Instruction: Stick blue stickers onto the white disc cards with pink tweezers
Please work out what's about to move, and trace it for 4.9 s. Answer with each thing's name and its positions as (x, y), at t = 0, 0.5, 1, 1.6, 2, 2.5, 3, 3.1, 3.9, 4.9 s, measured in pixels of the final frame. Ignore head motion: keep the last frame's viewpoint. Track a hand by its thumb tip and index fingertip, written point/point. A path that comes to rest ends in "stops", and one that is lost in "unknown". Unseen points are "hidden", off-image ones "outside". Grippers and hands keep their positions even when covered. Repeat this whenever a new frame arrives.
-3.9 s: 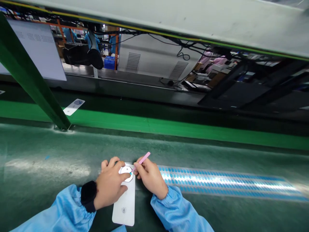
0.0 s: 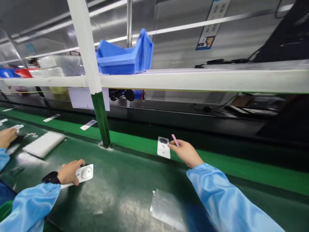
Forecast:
pink tweezers: (176, 141) (222, 192) (203, 200) (198, 201) (202, 200) (186, 198) stops
white disc card: (77, 177) hidden hidden outside outside outside stops
small blue sticker: hidden hidden hidden (188, 216) (190, 215) (173, 213) stops
right hand: (168, 145)/(170, 145) (212, 183)/(204, 186) (189, 200)/(192, 203) (187, 200)/(191, 204) (188, 196)/(194, 206) (174, 195)/(178, 204) stops

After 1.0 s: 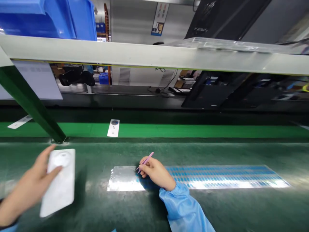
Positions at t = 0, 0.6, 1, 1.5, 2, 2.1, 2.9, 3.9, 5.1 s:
pink tweezers: (146, 161) (145, 162) (146, 161) (136, 164) stops
small blue sticker: hidden (138, 176) (138, 175) (126, 179) stops
right hand: (137, 165)/(140, 166) (138, 165)/(140, 167) (136, 163)/(141, 167) (127, 166)/(131, 171) stops

